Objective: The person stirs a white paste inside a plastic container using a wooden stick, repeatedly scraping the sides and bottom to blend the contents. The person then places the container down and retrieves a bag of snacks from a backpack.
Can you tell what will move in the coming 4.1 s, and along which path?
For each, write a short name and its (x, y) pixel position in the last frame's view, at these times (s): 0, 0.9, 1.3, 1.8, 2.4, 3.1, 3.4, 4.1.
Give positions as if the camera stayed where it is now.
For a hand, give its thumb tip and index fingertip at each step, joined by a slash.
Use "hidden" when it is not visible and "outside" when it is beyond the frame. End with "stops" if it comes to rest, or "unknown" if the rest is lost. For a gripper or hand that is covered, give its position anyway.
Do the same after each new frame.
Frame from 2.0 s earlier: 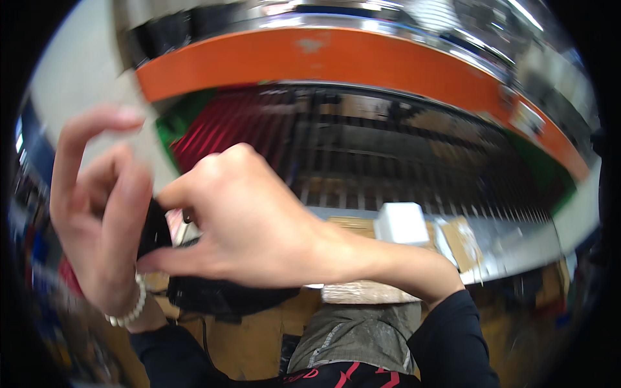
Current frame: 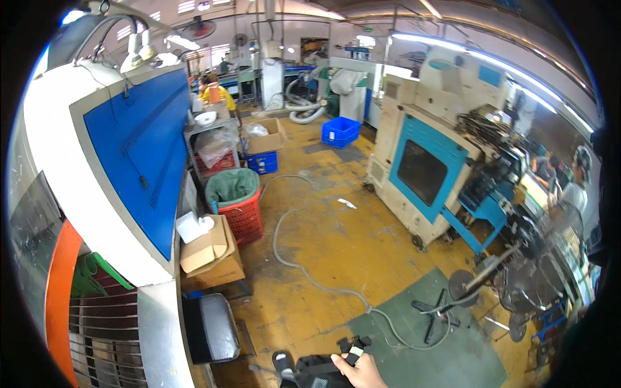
black mesh bag with straps: (320, 373) (285, 149) (289, 115) (298, 94) (284, 84) (271, 85) (262, 83) (247, 89)
left hand: (299, 370)/(300, 372) (286, 152)/(288, 150) (294, 119)/(296, 118) (292, 95)/(292, 94) (280, 83)/(281, 83) (265, 85)/(267, 85) (257, 84)/(259, 83) (246, 87)/(247, 88)
right hand: (335, 360)/(345, 359) (274, 142)/(281, 142) (284, 110)/(288, 109) (293, 90)/(291, 90) (302, 85)/(302, 86) (276, 79)/(277, 78) (264, 81)/(266, 81) (236, 85)/(236, 85)

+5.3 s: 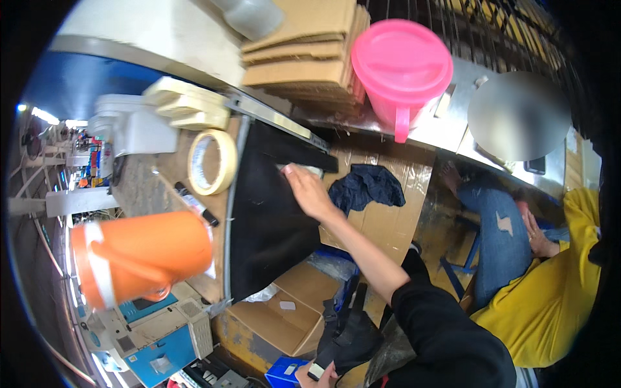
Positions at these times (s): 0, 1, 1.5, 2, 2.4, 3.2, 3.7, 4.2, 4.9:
black mesh bag with straps: (347, 338) (350, 351) (341, 300) (325, 272) (316, 290) (318, 249) (311, 260) (314, 264) (316, 265)
clear bag of yellow snacks: hidden (283, 208) (283, 208) (283, 208) (283, 208) (283, 208) (269, 204) (270, 213) (276, 201)
black rubber sheet: (272, 213) (198, 234) (198, 250) (196, 245) (192, 268) (186, 252) (186, 263) (190, 268) (190, 270)
white LifeStride shoebox: (306, 172) (306, 172) (306, 172) (306, 172) (291, 209) (282, 195) (283, 189) (287, 192) (289, 197)
left hand: (321, 359)/(318, 367) (326, 376)/(324, 374) (301, 332)/(310, 344) (265, 304)/(277, 321) (263, 307)/(265, 319) (255, 288)/(260, 282) (252, 279)/(245, 255) (261, 276)/(246, 256) (257, 273)/(246, 253)
right hand: (287, 167)/(285, 170) (249, 266)/(240, 221) (252, 267)/(240, 237) (252, 261)/(245, 242) (274, 248)/(271, 234) (250, 259)/(238, 229) (264, 214)/(272, 199) (255, 252)/(247, 248) (253, 218)/(253, 210)

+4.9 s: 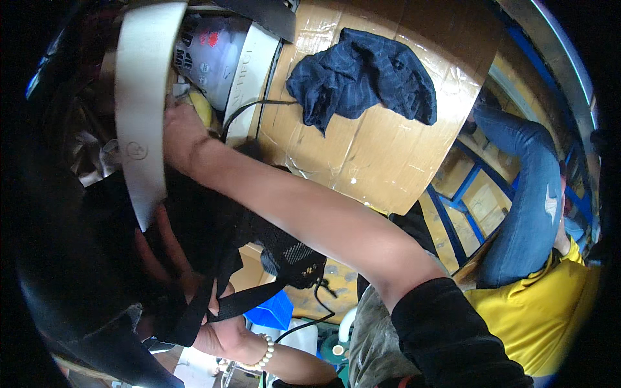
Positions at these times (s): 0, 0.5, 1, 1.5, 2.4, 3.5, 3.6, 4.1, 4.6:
black mesh bag with straps: (267, 242) (271, 209) (268, 213) (270, 229) (262, 246) (268, 221) (269, 220) (305, 230) (343, 292)
clear bag of yellow snacks: (192, 105) (269, 82) (438, 47) (435, 42) (435, 42) (435, 42) (432, 30) (477, 87) (539, 197)
black rubber sheet: (73, 296) (81, 304) (78, 307) (101, 294) (58, 251) (60, 218) (68, 213) (68, 202) (97, 303)
white LifeStride shoebox: (175, 102) (168, 118) (181, 120) (187, 129) (171, 83) (195, 86) (195, 86) (195, 86) hidden
white printed face mask packet: (209, 53) (209, 53) (209, 53) (225, 54) (148, 105) hidden hidden hidden hidden
left hand: (149, 311)/(135, 235) (154, 315)/(145, 252) (169, 308)/(159, 293) (165, 306)/(146, 271) (165, 319)/(150, 241) (165, 295)/(151, 250) (165, 291)/(156, 254) (190, 257)/(200, 209) (277, 293)/(293, 268)
right hand: (154, 145)/(157, 127) (373, 55)/(375, 56) (440, 73)/(461, 70) (233, 98)/(220, 85) (130, 132)/(135, 127) (447, 82)/(452, 26) (454, 70)/(457, 39) (513, 140)/(523, 136) (534, 241)/(549, 221)

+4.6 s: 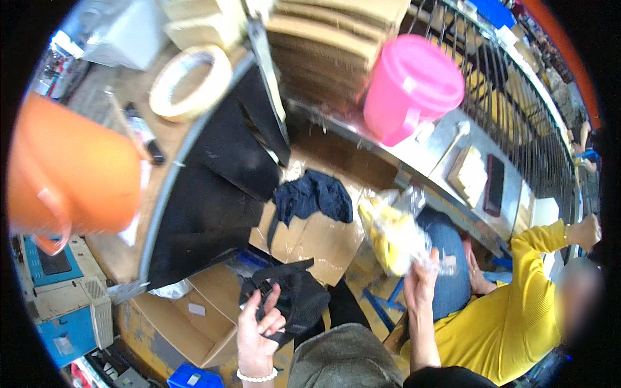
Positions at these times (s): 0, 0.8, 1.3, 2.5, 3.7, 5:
black mesh bag with straps: (291, 299) (270, 387) (306, 348) outside (527, 381) (567, 330)
clear bag of yellow snacks: (396, 233) outside outside outside (562, 287) (562, 278)
left hand: (252, 292)/(264, 281) (222, 366)/(242, 355) (246, 292)/(285, 291) outside (529, 378)/(524, 387) (576, 313)/(570, 323)
right hand: (414, 265)/(428, 255) outside outside outside (556, 291)/(559, 291) (514, 312)/(513, 310)

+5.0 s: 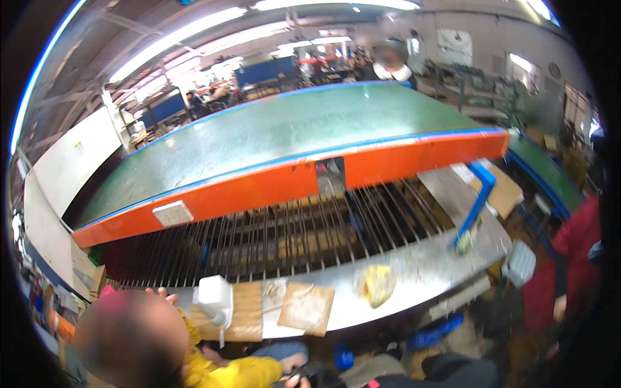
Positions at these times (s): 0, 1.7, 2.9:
black mesh bag with straps: (315, 376) outside (417, 375)
left hand: (301, 344)/(303, 366) outside (429, 362)/(429, 359)
right hand: (419, 340)/(422, 337) (413, 328)/(410, 328) (408, 364)/(406, 367)

